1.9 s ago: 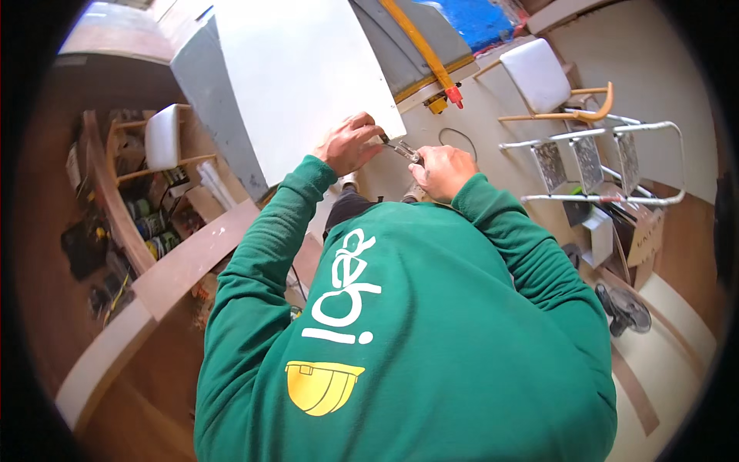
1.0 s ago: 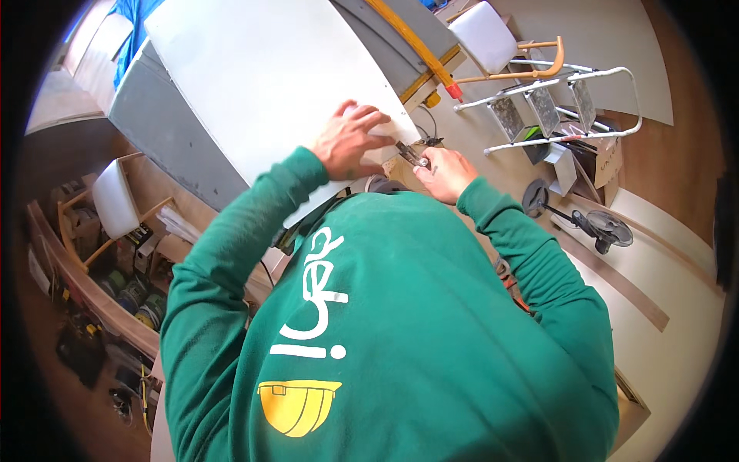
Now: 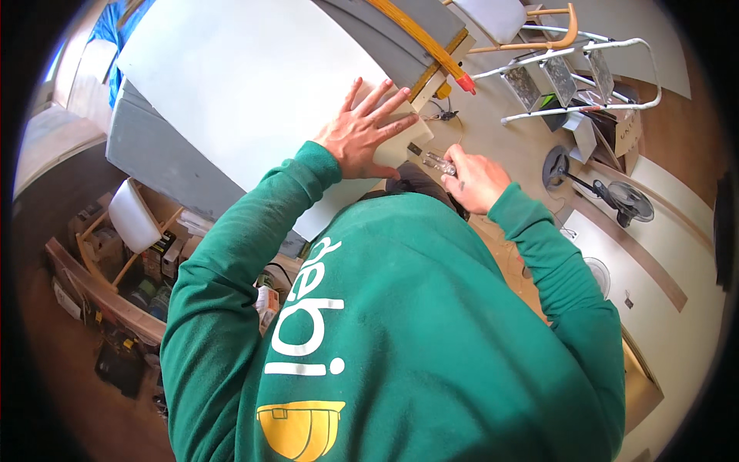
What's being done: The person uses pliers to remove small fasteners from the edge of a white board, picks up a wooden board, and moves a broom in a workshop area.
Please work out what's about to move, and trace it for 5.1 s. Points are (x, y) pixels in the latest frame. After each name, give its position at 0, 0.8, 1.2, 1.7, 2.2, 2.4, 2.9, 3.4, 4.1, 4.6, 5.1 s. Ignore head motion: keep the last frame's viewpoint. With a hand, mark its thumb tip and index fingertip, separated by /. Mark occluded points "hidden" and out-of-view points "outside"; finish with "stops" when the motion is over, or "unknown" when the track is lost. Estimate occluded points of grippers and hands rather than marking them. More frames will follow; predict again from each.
metal claw hammer: (438, 163) (440, 153) (440, 153) (429, 138) (433, 142) (433, 141) (427, 149) (430, 149) (441, 123) (443, 130) (440, 108)
left hand: (398, 174)/(420, 117) (407, 165)/(410, 149) (419, 157)/(410, 145) (404, 163)/(402, 129) (405, 161)/(404, 125) (406, 162)/(403, 123) (411, 165)/(404, 123) (414, 160)/(408, 120) (413, 156)/(410, 123) (411, 149)/(412, 124) (412, 155)/(421, 144)
right hand: (446, 177)/(455, 163) (447, 170)/(455, 158) (452, 166)/(454, 156) (452, 144)/(448, 130) (429, 133)/(434, 129) (425, 128)/(432, 136) (424, 141)/(438, 151) (428, 142)/(440, 154) (437, 116)/(450, 124) (436, 122)/(447, 125) (437, 96)/(445, 94)

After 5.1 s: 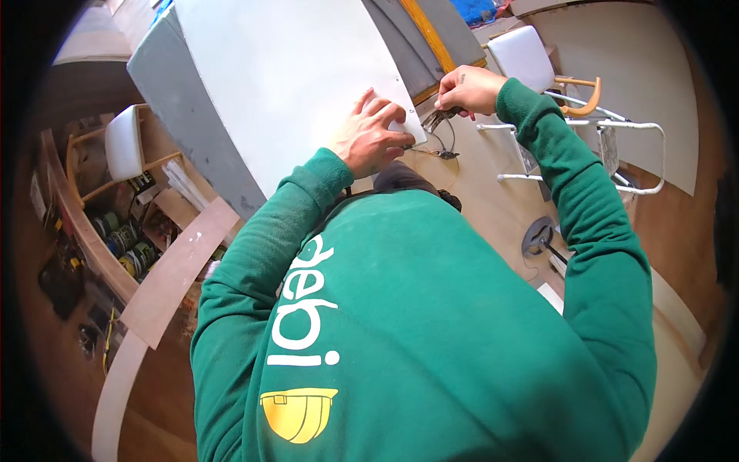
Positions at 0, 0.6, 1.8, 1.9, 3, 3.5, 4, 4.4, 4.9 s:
metal claw hammer: (439, 117) (430, 118) (399, 127) (395, 130) (404, 158) (399, 144) (409, 165) (425, 122) (431, 125)
left hand: (398, 153)/(411, 144) (410, 145)/(394, 145) (367, 97)/(329, 64) (364, 97)/(327, 65) unknown
right hand: (439, 104)/(447, 106) (432, 110)/(440, 105) (373, 82)/(374, 104) (374, 86)/(375, 109) (398, 133)/(401, 153) (372, 102)/(362, 103) (410, 143)/(414, 165) (459, 70)/(451, 99) (401, 152)/(430, 136)

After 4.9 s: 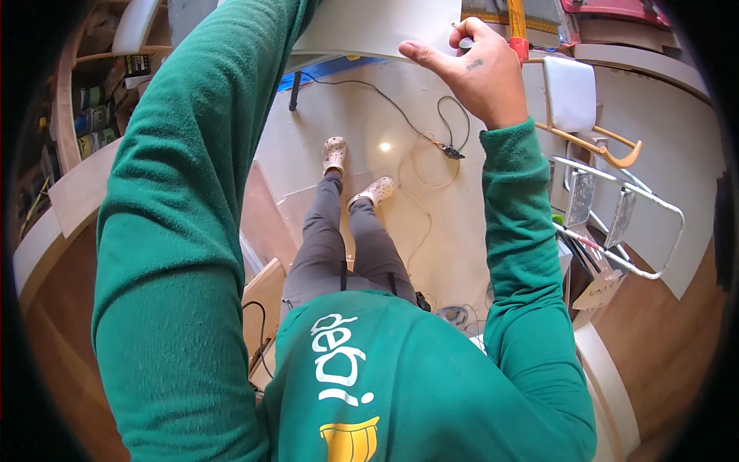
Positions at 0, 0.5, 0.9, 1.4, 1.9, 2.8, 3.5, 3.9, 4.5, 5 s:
metal claw hammer: (466, 43) (464, 58) (469, 63) (413, 42) (429, 50) (493, 57) stops
right hand: (414, 45)/(462, 52) (429, 51)/(430, 46) (449, 14)/(444, 13) outside outside/(391, 9) outside outside outside outside outside

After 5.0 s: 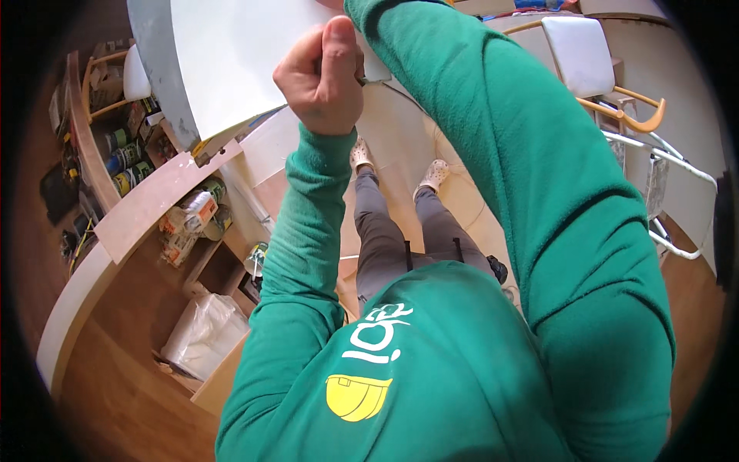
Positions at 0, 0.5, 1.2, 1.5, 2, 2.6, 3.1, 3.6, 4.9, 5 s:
left hand: (335, 19)/(354, 56) (343, 25)/(354, 23) (335, 25)/(352, 59) outside/(343, 5) outside/(349, 21) (330, 18)/(347, 56) (327, 3)/(344, 26) (388, 330)/(362, 323) (329, 162)/(316, 153) (345, 178)/(331, 167)
right hand: outside outside outside outside outside outside outside outside (356, 307)/(357, 304) (394, 311)/(398, 308)

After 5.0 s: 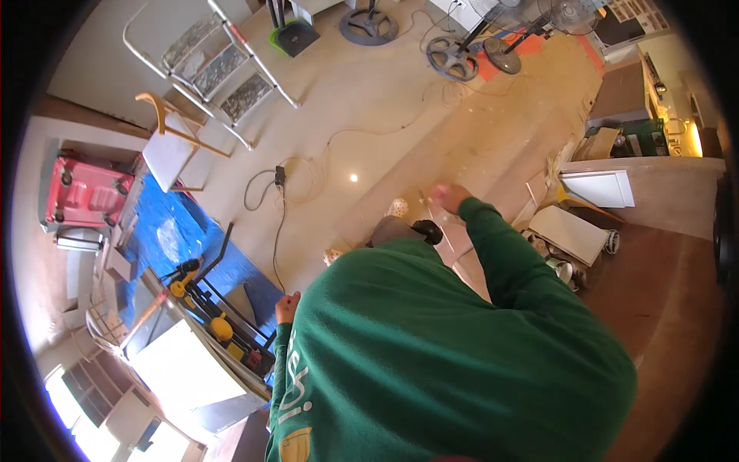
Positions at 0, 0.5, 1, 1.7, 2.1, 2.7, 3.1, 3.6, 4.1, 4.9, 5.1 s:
metal claw hammer: hidden hidden (502, 78) (395, 114) (373, 111) (389, 88) (438, 109) (394, 211) (335, 306) (242, 397) (230, 407)
small metal bracket: hidden hidden hidden hidden (426, 66) hidden hidden hidden hidden (260, 407) (255, 396)
left hand: (293, 295)/(295, 303) (312, 243)/(309, 239) (502, 77)/(500, 72) (425, 56)/(424, 54) (424, 67)/(425, 65) (381, 55)/(377, 53) (438, 45)/(434, 44) (479, 112)/(477, 109) (483, 239)/(485, 238) (261, 403)/(265, 401) (257, 393)/(263, 395)
right hand: (428, 205)/(431, 197) (463, 169)/(464, 164) (492, 83)/(492, 75) (389, 107)/(383, 119) (368, 105)/(363, 113) (384, 82)/(383, 93) (432, 100)/(432, 115) (390, 202)/(391, 215) (341, 302)/(334, 308) (246, 392)/(241, 393) (233, 405)/(228, 405)

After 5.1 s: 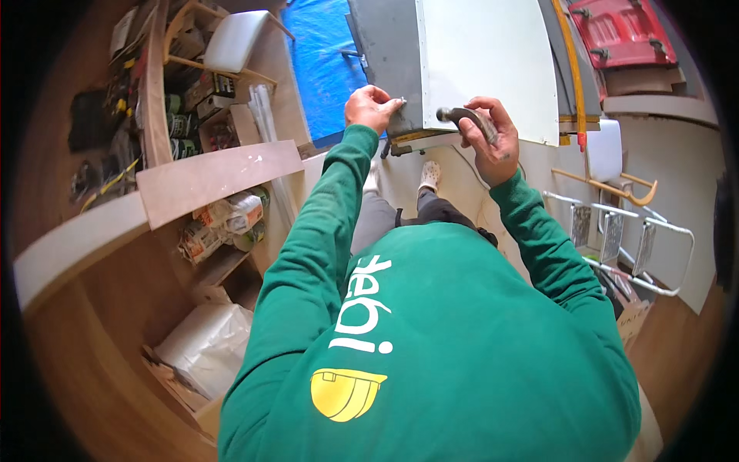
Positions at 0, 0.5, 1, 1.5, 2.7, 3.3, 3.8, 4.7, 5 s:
metal claw hammer: (469, 120) (437, 100) (424, 102) (417, 104) (414, 107) (449, 137) (456, 120) (411, 85) (427, 101)
small metal bracket: (401, 102) (403, 104) (403, 104) (403, 104) hidden (406, 104) (408, 67) (350, 26) (355, 19)
left hand: (398, 101)/(386, 102) (388, 109)/(379, 108) (399, 120)/(382, 79) (413, 135)/(403, 75) (411, 138)/(400, 73) (400, 110)/(404, 98) (400, 73)/(398, 67) (346, 41)/(320, 12) (351, 32)/(352, 18)
right hand: (463, 120)/(462, 104) (451, 93)/(442, 90) (409, 99)/(418, 82) (403, 103)/(415, 90) (396, 103)/(402, 91) (436, 130)/(440, 122) (452, 108)/(445, 102) (430, 60)/(396, 66) (443, 83)/(422, 80)

